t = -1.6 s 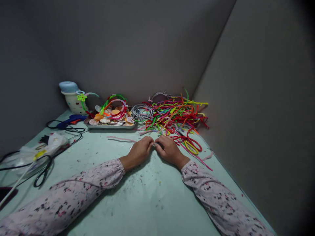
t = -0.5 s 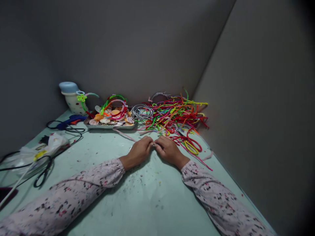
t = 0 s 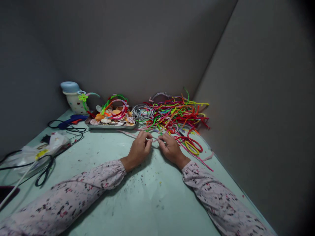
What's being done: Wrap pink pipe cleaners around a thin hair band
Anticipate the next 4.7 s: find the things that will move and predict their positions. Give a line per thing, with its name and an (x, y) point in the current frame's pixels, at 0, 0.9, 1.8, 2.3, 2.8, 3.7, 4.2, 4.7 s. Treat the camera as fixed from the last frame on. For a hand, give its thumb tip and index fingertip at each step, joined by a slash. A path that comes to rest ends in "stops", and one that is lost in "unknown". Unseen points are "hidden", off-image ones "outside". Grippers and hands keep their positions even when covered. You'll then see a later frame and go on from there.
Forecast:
pink pipe cleaner: (134, 136) (144, 136) (124, 151) (125, 145) (124, 143) (125, 148) (125, 147) (126, 144)
thin gray hair band: (155, 146) (158, 128) (152, 136) stops
left hand: (151, 139)/(152, 139) (156, 149)/(160, 147) (155, 140)/(156, 138) (155, 141)/(155, 139) (156, 142)/(155, 141) (156, 143)/(154, 143) stops
right hand: (159, 140)/(157, 141) (168, 134)/(164, 135) (161, 141)/(158, 142) (160, 142)/(157, 143) stops

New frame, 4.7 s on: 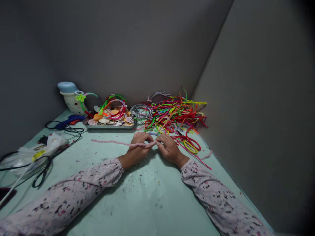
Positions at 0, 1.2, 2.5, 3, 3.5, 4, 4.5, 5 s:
pink pipe cleaner: (125, 144) (129, 131) (130, 129) (129, 130) (131, 128) (132, 129) (132, 128) (130, 131)

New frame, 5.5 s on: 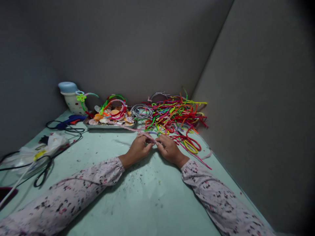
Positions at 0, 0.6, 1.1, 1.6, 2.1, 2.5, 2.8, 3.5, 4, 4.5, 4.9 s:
pink pipe cleaner: (131, 129) (131, 128) (132, 129) (133, 128) (134, 128) (135, 128) stops

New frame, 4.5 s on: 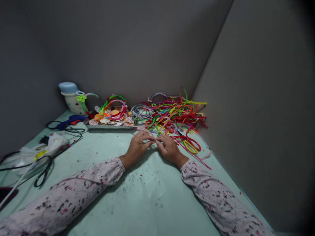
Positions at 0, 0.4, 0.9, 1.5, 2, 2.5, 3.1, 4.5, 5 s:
pink pipe cleaner: (137, 127) (137, 129) (137, 129) (133, 133) (128, 143) (128, 145) (128, 143) stops

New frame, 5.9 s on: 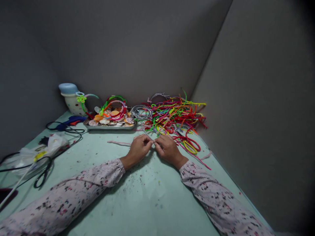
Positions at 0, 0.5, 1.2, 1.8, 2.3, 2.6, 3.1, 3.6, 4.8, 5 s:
pink pipe cleaner: (128, 144) (127, 144) (126, 142) (127, 144) (127, 144) (128, 143) (128, 144) (128, 146) (133, 141) (133, 138)
thin gray hair band: (149, 136) (149, 135) (150, 135) (153, 141) (153, 142) (154, 140) (154, 138) (153, 139) (154, 130) (155, 128)
left hand: (153, 141)/(151, 145) (151, 139)/(150, 142) (151, 139)/(149, 137) (152, 139)/(153, 141) (153, 140)/(154, 142) (152, 139)/(152, 140) (152, 138)/(153, 136) (152, 143)/(155, 137) (157, 149)/(159, 147) (159, 154)/(162, 154)
right hand: (155, 144)/(154, 145) (155, 143)/(153, 142) (157, 140)/(154, 141) (155, 143)/(154, 144) (155, 143)/(154, 144) (155, 143)/(154, 141) (156, 141)/(155, 140) (156, 143)/(154, 144) (161, 137)/(159, 138) (164, 136)/(162, 137)

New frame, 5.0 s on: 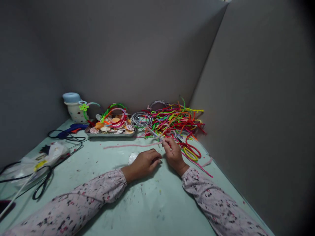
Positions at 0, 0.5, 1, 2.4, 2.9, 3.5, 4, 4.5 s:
pink pipe cleaner: (134, 146) (129, 162) (132, 175) (126, 156) (133, 136) (137, 129) (138, 132) (142, 131)
thin gray hair band: (155, 134) (152, 142) (152, 143) (153, 143) stops
left hand: (159, 161)/(162, 161) (152, 147)/(154, 146) (155, 148)/(155, 146) (156, 150)/(154, 150) (155, 149)/(155, 149) (155, 150)/(153, 150) (155, 150)/(155, 149) (154, 149)/(152, 152)
right hand: (165, 143)/(162, 144) (161, 146)/(158, 147) (158, 149)/(155, 149) stops

